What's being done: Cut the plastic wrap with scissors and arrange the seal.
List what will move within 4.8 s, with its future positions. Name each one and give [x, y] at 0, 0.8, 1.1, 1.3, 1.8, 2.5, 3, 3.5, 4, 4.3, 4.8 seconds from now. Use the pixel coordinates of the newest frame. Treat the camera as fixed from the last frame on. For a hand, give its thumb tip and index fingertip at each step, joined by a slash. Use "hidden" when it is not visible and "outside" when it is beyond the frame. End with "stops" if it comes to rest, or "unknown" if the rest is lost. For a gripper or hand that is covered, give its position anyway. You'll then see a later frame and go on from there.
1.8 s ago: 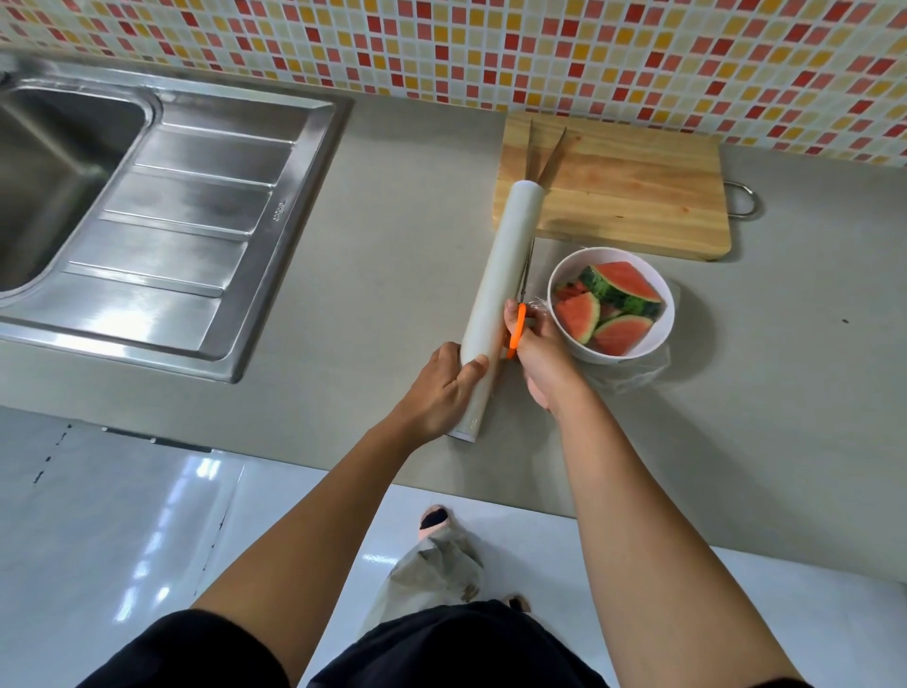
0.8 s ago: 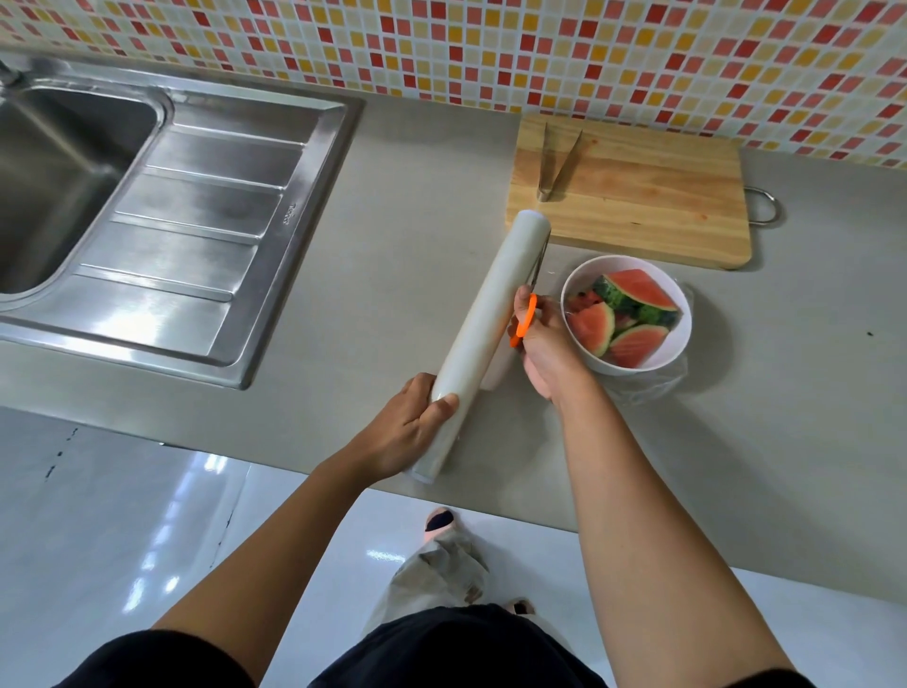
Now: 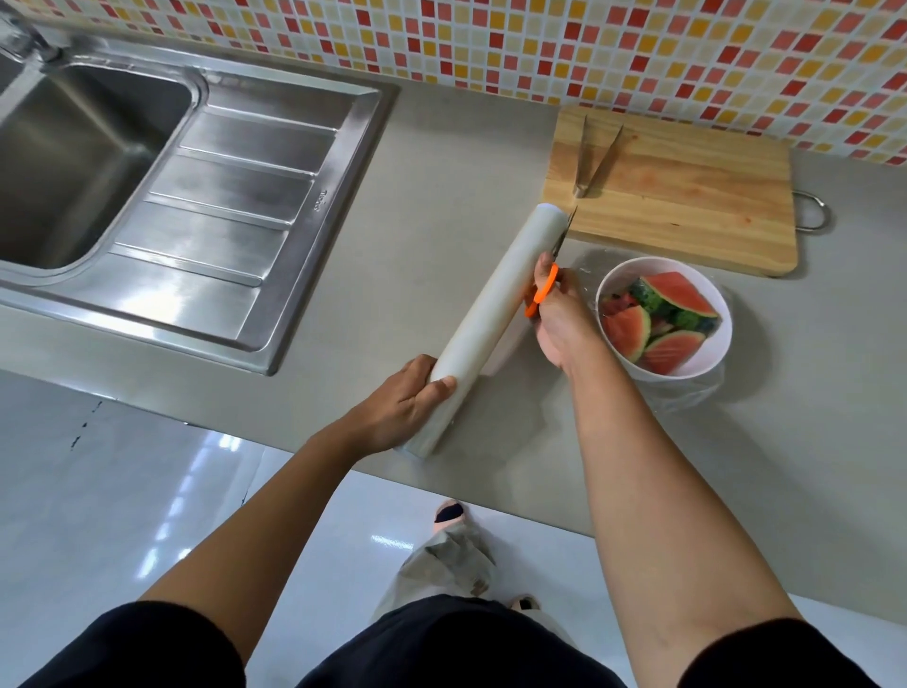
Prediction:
roll of plastic wrap: [485, 322] [426, 260] [419, 267] [416, 269] stops
orange-handled scissors: [553, 264] [489, 306] [474, 311] stops
clear sheet of plastic wrap: [660, 332] [660, 332] [660, 332] [660, 332] [660, 332] [651, 331] [656, 326] [657, 323] [644, 331] [640, 335] [636, 339]
left hand: [449, 377]/[444, 379] [418, 307]/[392, 309] [414, 312]/[384, 312] [415, 306]/[374, 292] [431, 261]/[416, 243] [586, 240]/[589, 296] [595, 216]/[613, 247] [604, 201]/[603, 242] [608, 210]/[587, 253] [606, 222]/[586, 264] [602, 253]/[578, 260]
right hand: [541, 250]/[535, 274] [477, 314]/[494, 321] [463, 319]/[483, 317] [463, 319]/[481, 316] [514, 258]/[518, 240] [748, 248]/[713, 296] [687, 242]/[689, 261] [739, 231]/[718, 240] [743, 248]/[711, 264] [742, 264]/[709, 277] [727, 287]/[718, 287]

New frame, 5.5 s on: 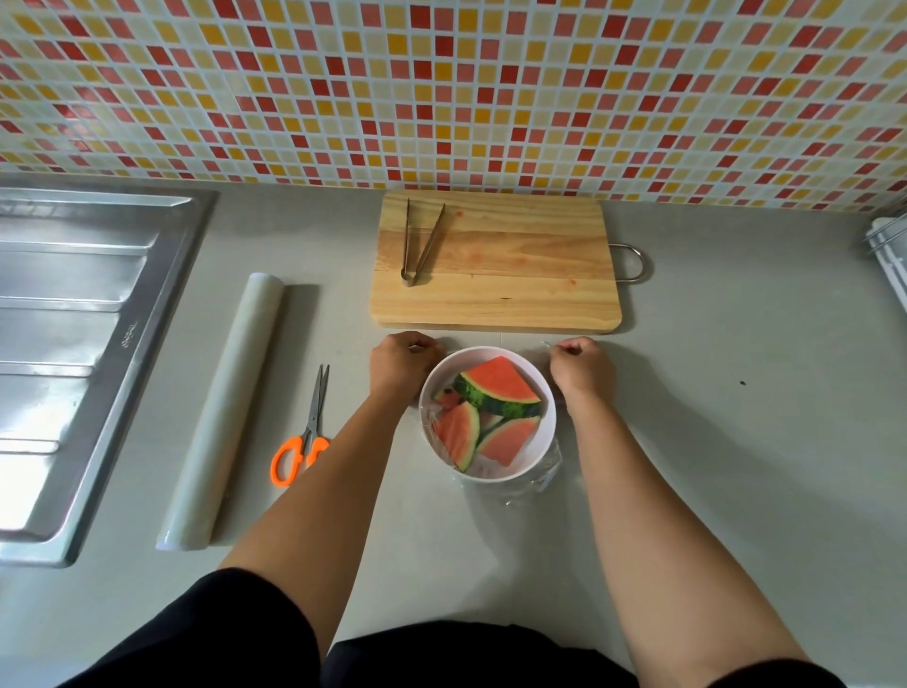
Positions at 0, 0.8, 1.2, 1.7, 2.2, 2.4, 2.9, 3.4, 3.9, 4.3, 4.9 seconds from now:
left hand: [436, 345]/[437, 347] [370, 353]/[384, 376] [411, 419]/[436, 441] [418, 441]/[436, 445] [452, 482]/[437, 465] [441, 494]/[438, 465] [423, 488]/[423, 496] [402, 397]/[425, 430] [397, 401]/[402, 420] [396, 407]/[389, 399] [393, 410]/[390, 398]
right hand: [556, 347]/[556, 348] [613, 353]/[599, 373] [571, 425]/[530, 452] [556, 448]/[532, 456] [534, 463]/[523, 468] [536, 469]/[529, 471] [533, 480]/[529, 486] [568, 443]/[529, 457] [559, 432]/[546, 446] [564, 437]/[554, 439] [562, 441]/[557, 418]

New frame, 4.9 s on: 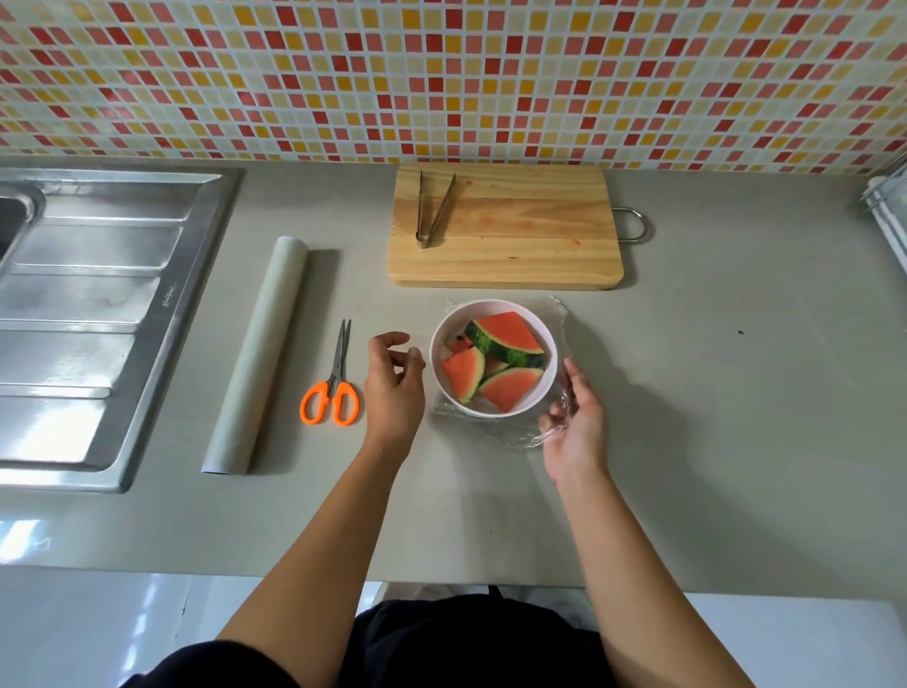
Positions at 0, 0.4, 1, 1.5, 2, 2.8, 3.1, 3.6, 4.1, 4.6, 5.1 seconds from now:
left hand: [411, 352]/[408, 341] [407, 357]/[407, 343] [433, 366]/[422, 340] [434, 366]/[436, 342] [418, 356]/[408, 339] [425, 289]/[452, 277] [434, 286]/[472, 291] [440, 278]/[473, 298] [437, 286]/[482, 297] [437, 284]/[490, 320] [434, 284]/[489, 317]
right hand: [568, 380]/[563, 359] [533, 420]/[556, 362] [495, 429]/[535, 364] [485, 429]/[547, 362] [511, 464]/[563, 385] [566, 284]/[521, 279] [555, 288]/[508, 290] [553, 281]/[514, 334] [562, 288]/[511, 318] [562, 289]/[521, 328] [569, 287]/[541, 328]

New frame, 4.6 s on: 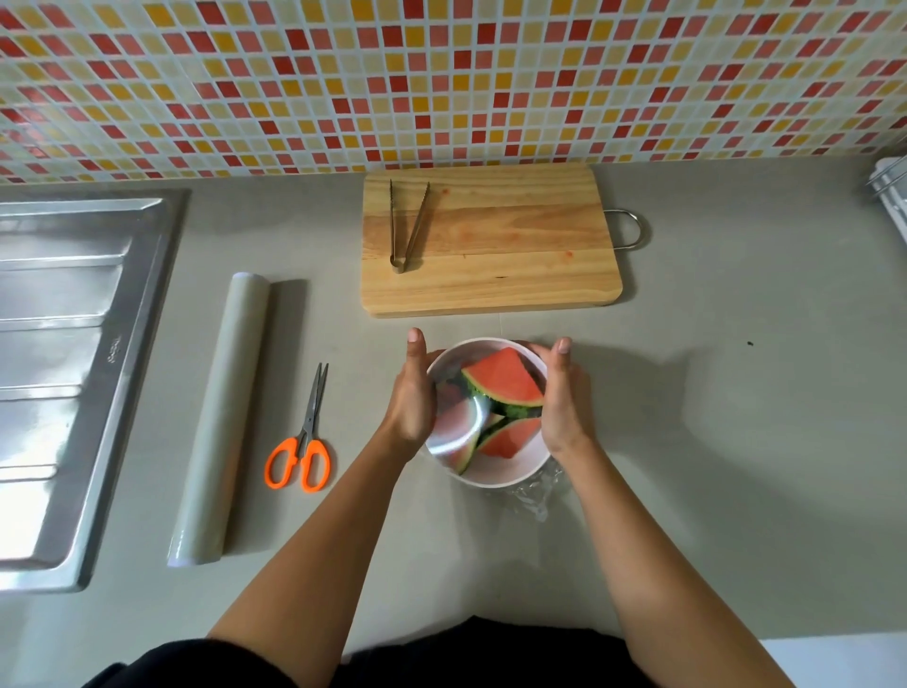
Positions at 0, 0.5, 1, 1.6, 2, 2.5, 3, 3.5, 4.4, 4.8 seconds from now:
left hand: [418, 327]/[481, 355] [415, 328]/[479, 353] [417, 331]/[467, 356] [414, 332]/[466, 355] [416, 331]/[469, 350] [414, 339]/[465, 359] [386, 337]/[411, 335] [380, 353]/[426, 341] [424, 325]/[459, 315] [420, 325]/[452, 316]
right hand: [562, 333]/[516, 365] [568, 324]/[537, 357] [618, 331]/[566, 312] [565, 329]/[536, 332] [567, 336]/[505, 321] [575, 319]/[530, 320] [598, 302]/[544, 317] [610, 383]/[571, 339] [501, 363]/[519, 327] [536, 347]/[537, 356]

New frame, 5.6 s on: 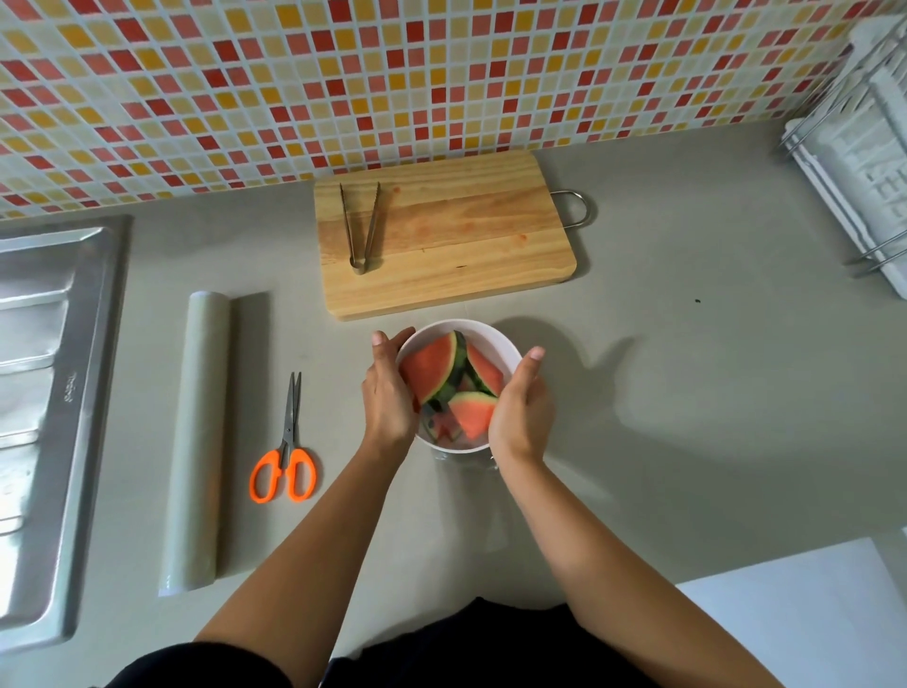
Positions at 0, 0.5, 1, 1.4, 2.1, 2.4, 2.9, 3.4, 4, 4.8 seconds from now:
left hand: [373, 332]/[425, 326] [362, 375]/[396, 347] [359, 369]/[403, 353] [356, 371]/[401, 353] [370, 375]/[413, 363] [340, 419]/[376, 403] [354, 413]/[374, 387] [390, 366]/[398, 337] [364, 375]/[373, 351] [371, 335]/[406, 317]
right hand: [543, 350]/[502, 361] [550, 351]/[511, 355] [542, 342]/[496, 359] [518, 328]/[485, 373] [547, 291]/[512, 338] [616, 316]/[583, 298] [541, 328]/[527, 293] [524, 306]/[480, 311] [532, 290]/[522, 307] [526, 281]/[464, 283]

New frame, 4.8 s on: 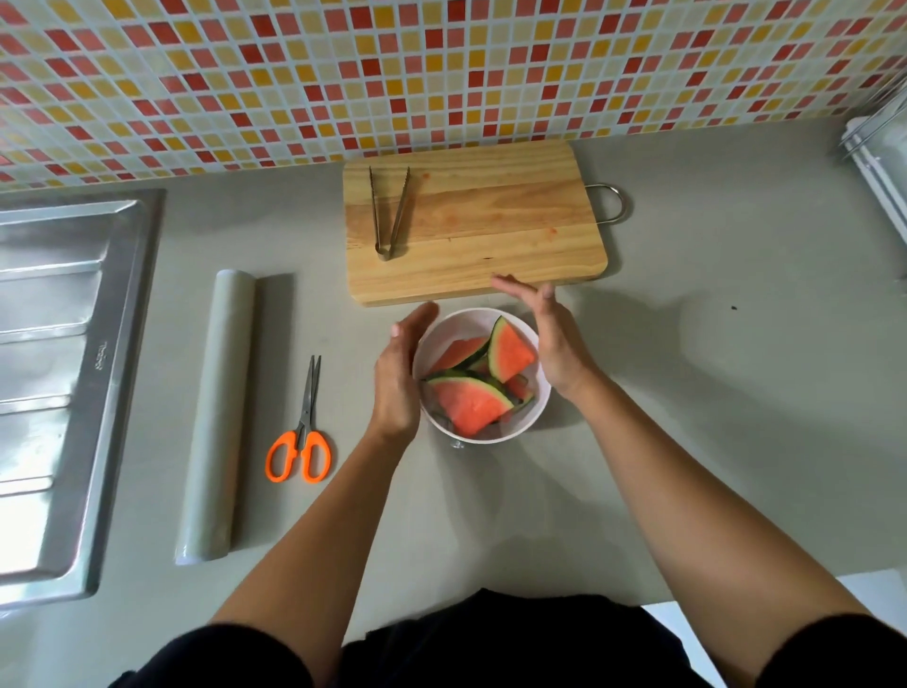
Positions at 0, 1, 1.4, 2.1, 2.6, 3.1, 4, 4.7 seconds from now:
white bowl of watermelon slices: [483, 374] [480, 376] [473, 378] [477, 355] [480, 349] [479, 348] [477, 351] [475, 359]
clear sheet of plastic wrap: [483, 376] [480, 378] [473, 378] [477, 355] [480, 349] [479, 348] [477, 351] [475, 359]
left hand: [393, 324]/[428, 307] [390, 354]/[420, 332] [392, 359]/[425, 338] [376, 348]/[427, 325] [393, 346]/[441, 326] [394, 345]/[441, 330] [407, 340]/[441, 328] [375, 328]/[394, 302]
right hand: [556, 279]/[490, 277] [570, 303]/[504, 308] [552, 308]/[513, 325] [548, 318]/[519, 324] [556, 329]/[521, 328] [559, 325]/[520, 330] [554, 332]/[522, 334] [548, 328]/[517, 334]

